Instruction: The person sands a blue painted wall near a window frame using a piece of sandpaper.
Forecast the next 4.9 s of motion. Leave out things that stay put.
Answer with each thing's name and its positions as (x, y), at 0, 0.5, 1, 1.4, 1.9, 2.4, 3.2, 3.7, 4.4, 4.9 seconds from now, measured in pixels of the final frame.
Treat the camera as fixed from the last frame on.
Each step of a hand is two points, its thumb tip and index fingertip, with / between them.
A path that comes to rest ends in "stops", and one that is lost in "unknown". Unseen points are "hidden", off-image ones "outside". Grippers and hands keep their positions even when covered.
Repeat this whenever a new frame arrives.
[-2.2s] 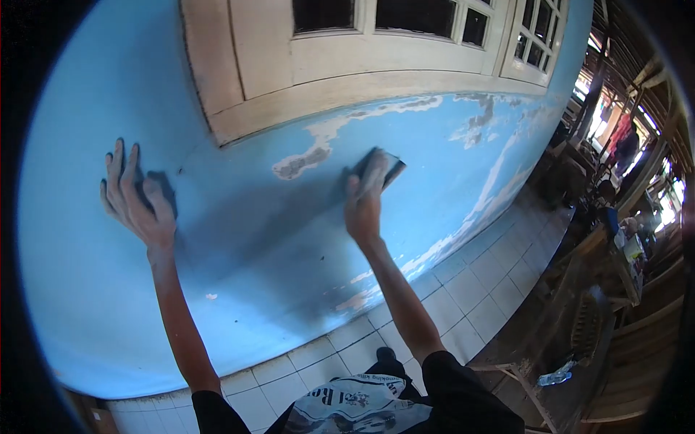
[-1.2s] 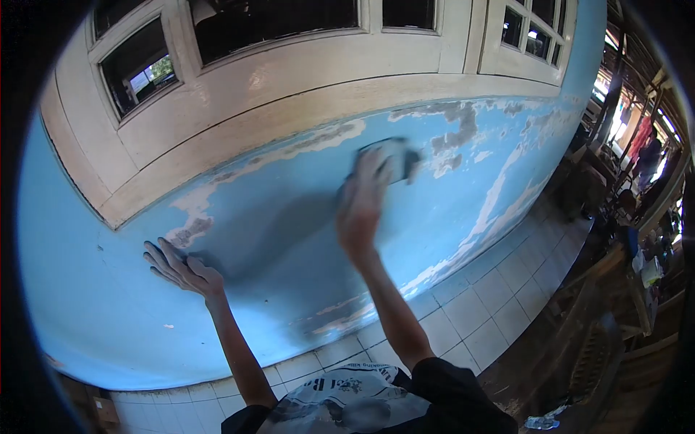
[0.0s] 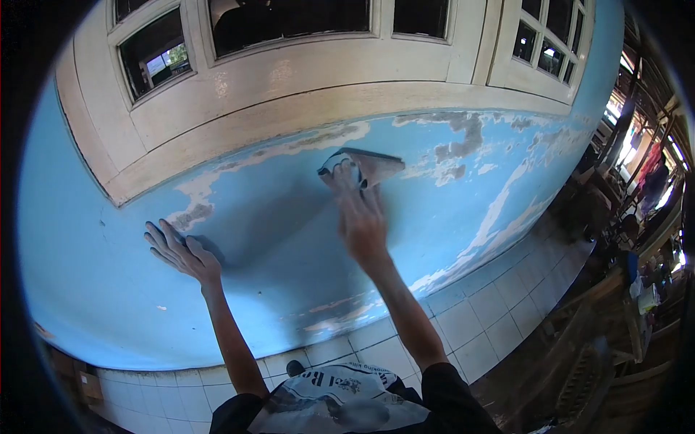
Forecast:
folded gray sandpaper: (361, 169) (395, 154) (322, 178) (240, 209) (226, 200) (234, 205) (221, 200) (261, 191) (241, 191) (282, 195)
left hand: (186, 238)/(160, 219) (185, 239)/(159, 220) (195, 255)/(179, 234) (258, 240)/(243, 206) (263, 213)/(222, 190) (278, 204)/(252, 186) (266, 185)/(238, 175) (301, 191)/(280, 179) (278, 184)/(249, 171) (314, 198)/(293, 180)
right hand: (344, 196)/(343, 168) (360, 185)/(359, 159) (303, 219)/(292, 191) (272, 249)/(256, 233) (327, 182)/(328, 180) (326, 152)/(338, 144) (325, 141)/(326, 132) (343, 108)/(337, 106) (330, 123)/(311, 120) (324, 140)/(297, 128)

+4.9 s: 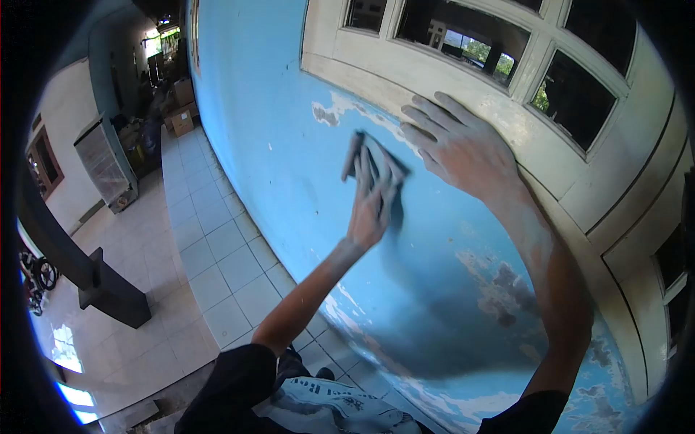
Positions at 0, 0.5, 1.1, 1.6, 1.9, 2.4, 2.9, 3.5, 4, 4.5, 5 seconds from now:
folded gray sandpaper: (375, 162) (363, 141) (368, 155) (361, 152) (356, 146) (354, 139) (360, 149) (371, 160) (387, 140) (430, 207) (454, 199)
left hand: (391, 188)/(392, 163) (382, 168)/(383, 147) (387, 166)/(361, 129) (380, 164)/(361, 125) (385, 162)/(358, 125) (385, 157)/(356, 120) (392, 166)/(363, 128) (399, 172)/(374, 133) (424, 182)/(407, 138) (442, 235)/(444, 190) (465, 229)/(469, 181)
right hand: (424, 152)/(413, 125) (432, 142)/(417, 116) (428, 141)/(416, 118) (427, 138)/(416, 115) (427, 135)/(417, 114) (428, 143)/(418, 124) (426, 143)/(422, 128) (433, 138)/(426, 125) (459, 131)/(449, 119) (468, 127)/(455, 116) (461, 127)/(453, 119)

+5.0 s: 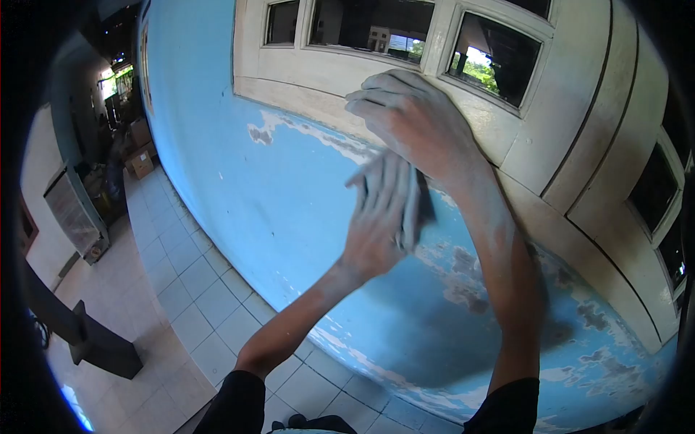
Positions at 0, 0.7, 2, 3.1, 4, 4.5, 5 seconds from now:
folded gray sandpaper: (390, 192) (317, 173) (301, 158) (308, 158) (295, 160) (256, 128) (277, 156)
left hand: (408, 220)/(402, 171) (334, 183)/(309, 149) (320, 162)/(291, 132) (330, 177)/(310, 138) (318, 168)/(294, 137) (272, 123)/(266, 115) (297, 160)/(279, 135)
right hand: (378, 115)/(368, 110) (369, 121)/(365, 116) (357, 130)/(342, 111) (354, 130)/(346, 112) (348, 132)/(348, 114) stops

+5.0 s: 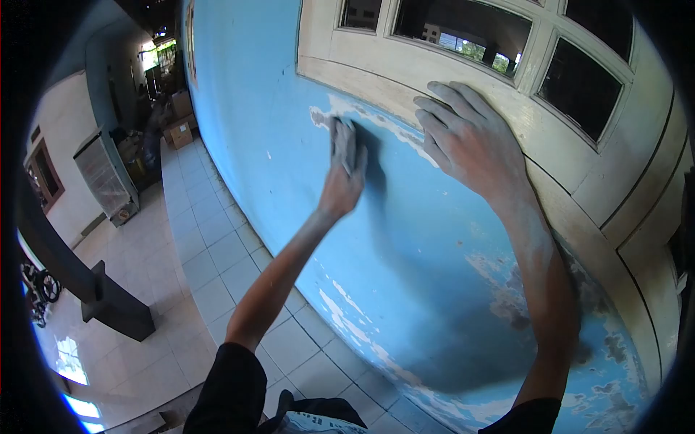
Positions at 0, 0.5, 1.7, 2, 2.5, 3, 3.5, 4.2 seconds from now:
folded gray sandpaper: (343, 143) (343, 145) (370, 150) (371, 153) (340, 128) (373, 161) (379, 148) (398, 187)
left hand: (364, 150)/(346, 121) (364, 156)/(349, 126) (387, 168)/(380, 135) (386, 169)/(381, 133) (351, 144)/(350, 110) (377, 191)/(379, 141) (375, 170)/(394, 133) (400, 218)/(403, 180)

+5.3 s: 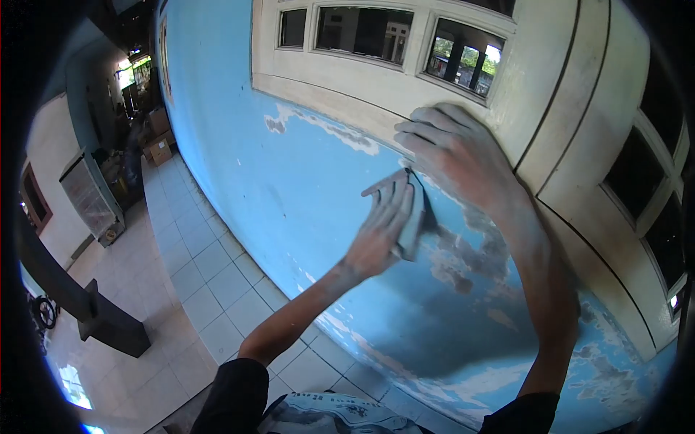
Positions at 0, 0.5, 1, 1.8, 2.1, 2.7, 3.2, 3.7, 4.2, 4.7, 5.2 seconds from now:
folded gray sandpaper: (401, 208) (390, 205) (369, 175) (376, 158) (377, 178) (371, 166) (396, 205) (358, 151) (428, 234) (370, 158) (424, 237)
left hand: (406, 242)/(409, 187) (399, 224)/(402, 188) (384, 196)/(374, 158) (396, 183)/(393, 146) (393, 200)/(389, 161) (386, 191)/(381, 149) (408, 226)/(403, 186) (394, 186)/(375, 145) (432, 259)/(440, 212) (402, 198)/(395, 153) (428, 257)/(438, 218)
right hand: (417, 152)/(410, 140) (432, 159)/(426, 150) (435, 157)/(431, 153) (434, 160)/(436, 153) (433, 164)/(436, 157) (432, 165)/(435, 158) (430, 162)/(435, 154) stops

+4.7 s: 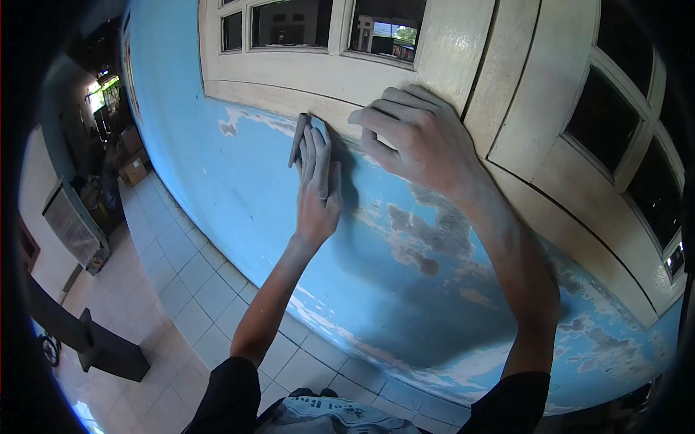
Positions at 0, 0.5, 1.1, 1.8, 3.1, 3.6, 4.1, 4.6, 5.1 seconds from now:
folded gray sandpaper: (312, 145) (378, 220) (369, 219) (309, 223) (337, 212) (315, 195) (314, 195) (328, 194) (299, 169)
left hand: (350, 183)/(337, 137) (386, 241)/(389, 198) (370, 238)/(366, 191) (307, 242)/(325, 230) (240, 131)/(233, 110) stops
right hand: (364, 134)/(367, 124) (363, 137)/(366, 123) (375, 125)/(370, 113) (310, 255)/(306, 198) (332, 216)/(338, 197) (314, 209)/(314, 179) (312, 210)/(317, 183) (313, 196)/(315, 174) (299, 192)/(296, 158)

